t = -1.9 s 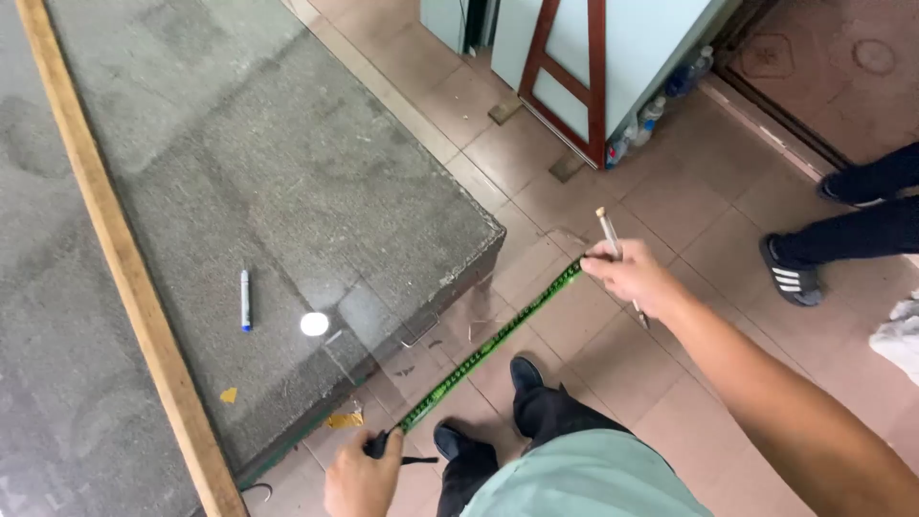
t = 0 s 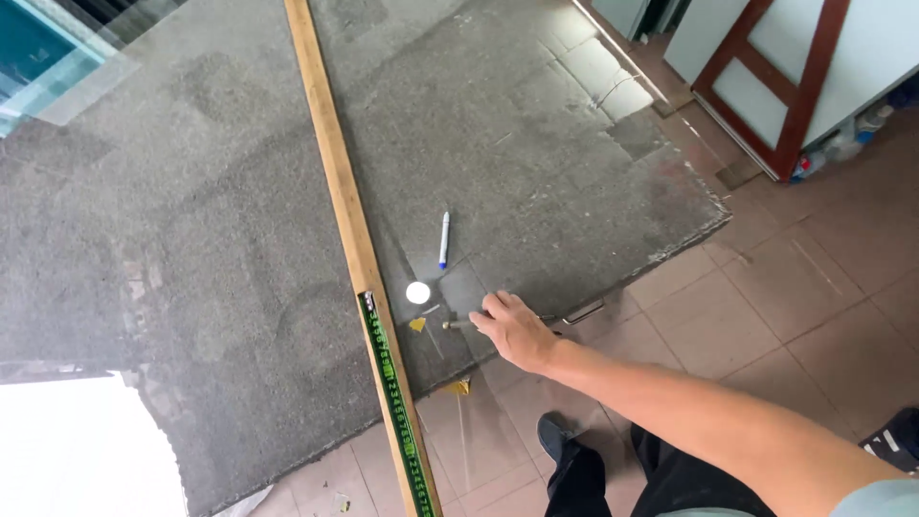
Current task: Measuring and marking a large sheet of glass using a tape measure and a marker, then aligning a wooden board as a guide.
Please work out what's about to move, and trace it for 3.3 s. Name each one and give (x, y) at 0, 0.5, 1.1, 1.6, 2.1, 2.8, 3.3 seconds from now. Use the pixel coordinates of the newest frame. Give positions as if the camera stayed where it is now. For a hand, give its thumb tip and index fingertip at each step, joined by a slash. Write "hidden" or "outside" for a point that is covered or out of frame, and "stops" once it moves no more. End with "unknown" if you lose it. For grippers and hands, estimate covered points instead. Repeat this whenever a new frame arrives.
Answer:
white marker with blue end: (444, 240) (448, 221) outside (851, 256) (816, 260) (817, 257) (825, 256)
metal pen-style glass cutter: (495, 322) (478, 336) (478, 336) (478, 336) (478, 336) hidden hidden
right hand: (486, 318)/(476, 319) (470, 218)/(473, 219) (910, 267)/(882, 266) (797, 270)/(793, 267) (765, 271)/(767, 271) stops

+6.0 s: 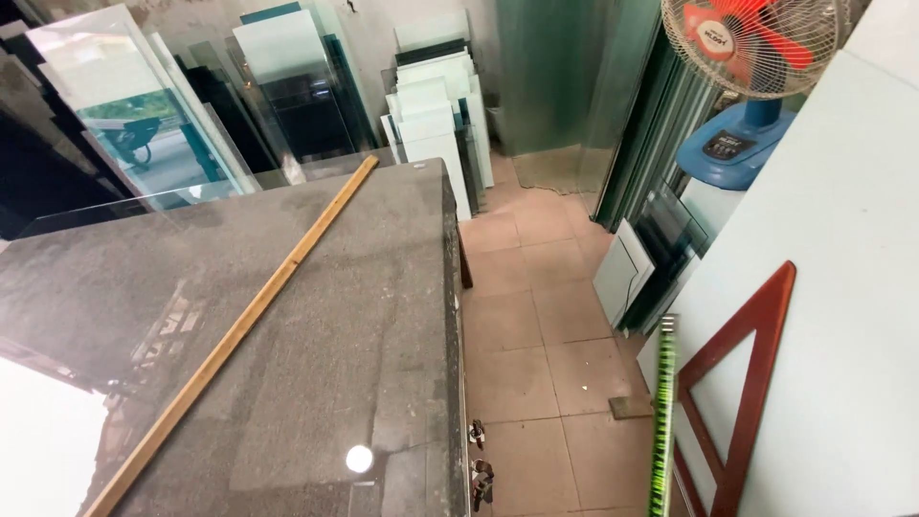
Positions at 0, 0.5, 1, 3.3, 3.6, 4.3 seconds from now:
black tape measure with green blade: hidden hidden (537, 207) (333, 201) (320, 174) (320, 174)
white marker with blue end: hidden hidden (555, 168) hidden (382, 125) (412, 122)

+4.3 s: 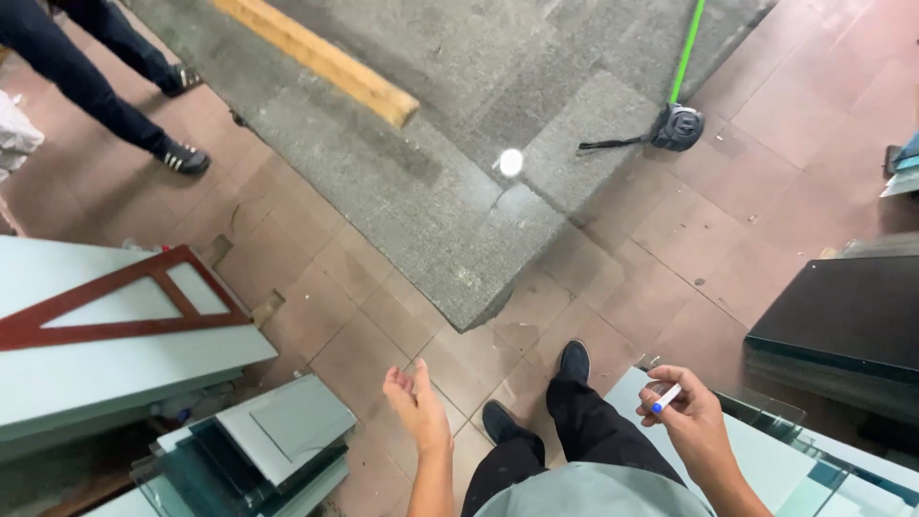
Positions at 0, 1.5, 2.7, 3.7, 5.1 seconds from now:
white marker with blue end: (666, 398) (589, 415) (582, 419) (609, 414) (638, 426)
long wooden board: (309, 50) (374, 239) (376, 250) (372, 239) (341, 215)
left hand: (415, 365)/(397, 368) (488, 339)/(454, 344) (486, 341)/(466, 353) (486, 339)/(468, 351) (474, 338)/(461, 349)
right hand: (645, 390)/(647, 377) (560, 428)/(576, 412) (554, 429)/(570, 413) (576, 419)/(595, 408) (605, 423)/(622, 418)

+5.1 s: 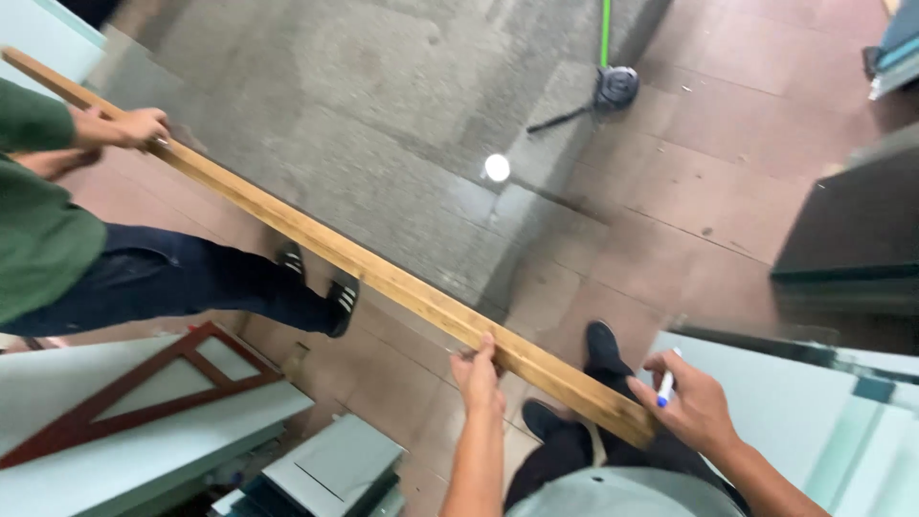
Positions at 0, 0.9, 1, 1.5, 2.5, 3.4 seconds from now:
white marker with blue end: (668, 381) (714, 399) (718, 402) (730, 418) (776, 492) outside
long wooden board: (337, 251) (379, 272) (375, 268) (364, 260) (365, 253) (373, 249)
left hand: (486, 334)/(476, 348) (490, 329)/(476, 344) (489, 329)/(474, 344) (490, 330)/(480, 346) (487, 321)/(476, 336) (488, 311)/(479, 323)
right hand: (634, 385)/(651, 377) (677, 391)/(692, 388) (681, 393)/(695, 390) (691, 405)/(709, 408) (755, 461)/(742, 475) (771, 512)/outside

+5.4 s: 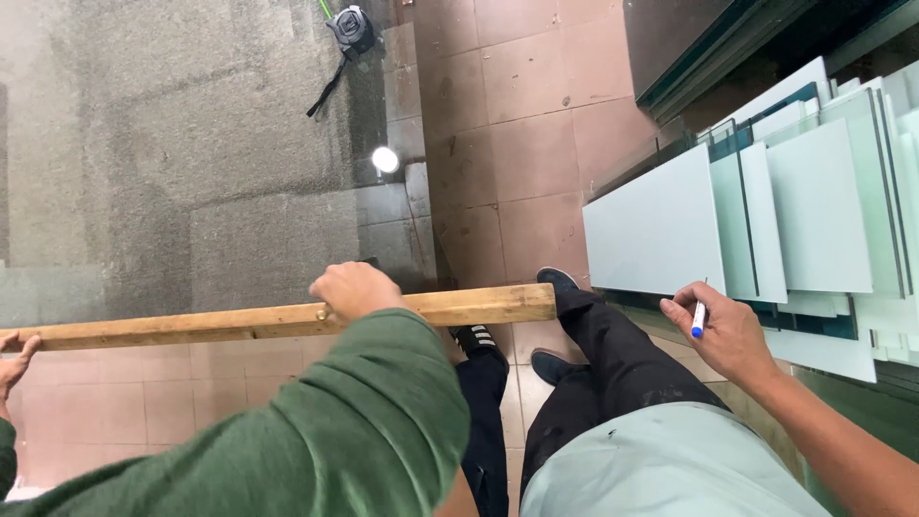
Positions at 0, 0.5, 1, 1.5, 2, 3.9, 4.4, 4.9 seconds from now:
white marker with blue end: (699, 316) (651, 303) (558, 203) (522, 254) (474, 274) hidden (558, 160) (498, 173)
long wooden board: (258, 323) (257, 327) (239, 275) (232, 230) (232, 230) (232, 230) (215, 215) (224, 225)
left hand: (361, 295)/(369, 295) (466, 288)/(470, 299) (380, 312)/(395, 333) (389, 328)/(415, 342) (390, 341)/(416, 342) unknown
right hand: (665, 304)/(677, 315) (613, 294)/(626, 299) (523, 212)/(531, 211) (488, 265)/(505, 275) (446, 297)/(474, 289) unknown

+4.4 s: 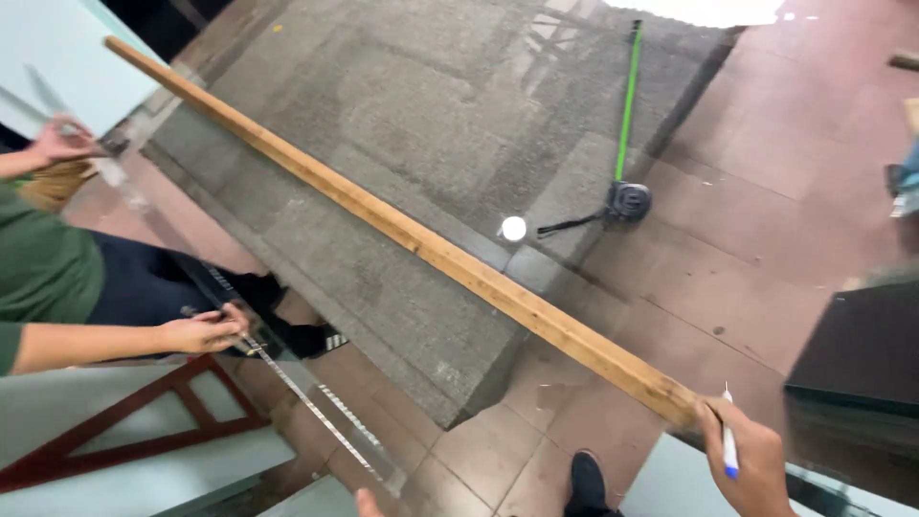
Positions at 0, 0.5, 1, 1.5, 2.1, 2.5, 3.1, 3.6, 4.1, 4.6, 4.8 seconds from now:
black tape measure with green blade: (627, 203) (627, 203) (626, 202) (504, 214) (403, 318) (472, 285) (496, 309) (499, 315) (511, 353) (536, 353) (556, 355)
white marker with blue end: (728, 435) (657, 388) (723, 294) (571, 309) (712, 417) outside outside outside (497, 439) (487, 475) (497, 478)
long wooden board: (416, 238) (412, 244) (447, 191) (467, 192) stops
right hand: (705, 413)/(698, 411) (609, 420)/(645, 379) (686, 311)/(713, 286) (562, 302)/(568, 304) (703, 379)/(681, 379) outside outside outside (499, 417)/(492, 421) (492, 450)/(491, 459) (499, 447)/(502, 464)

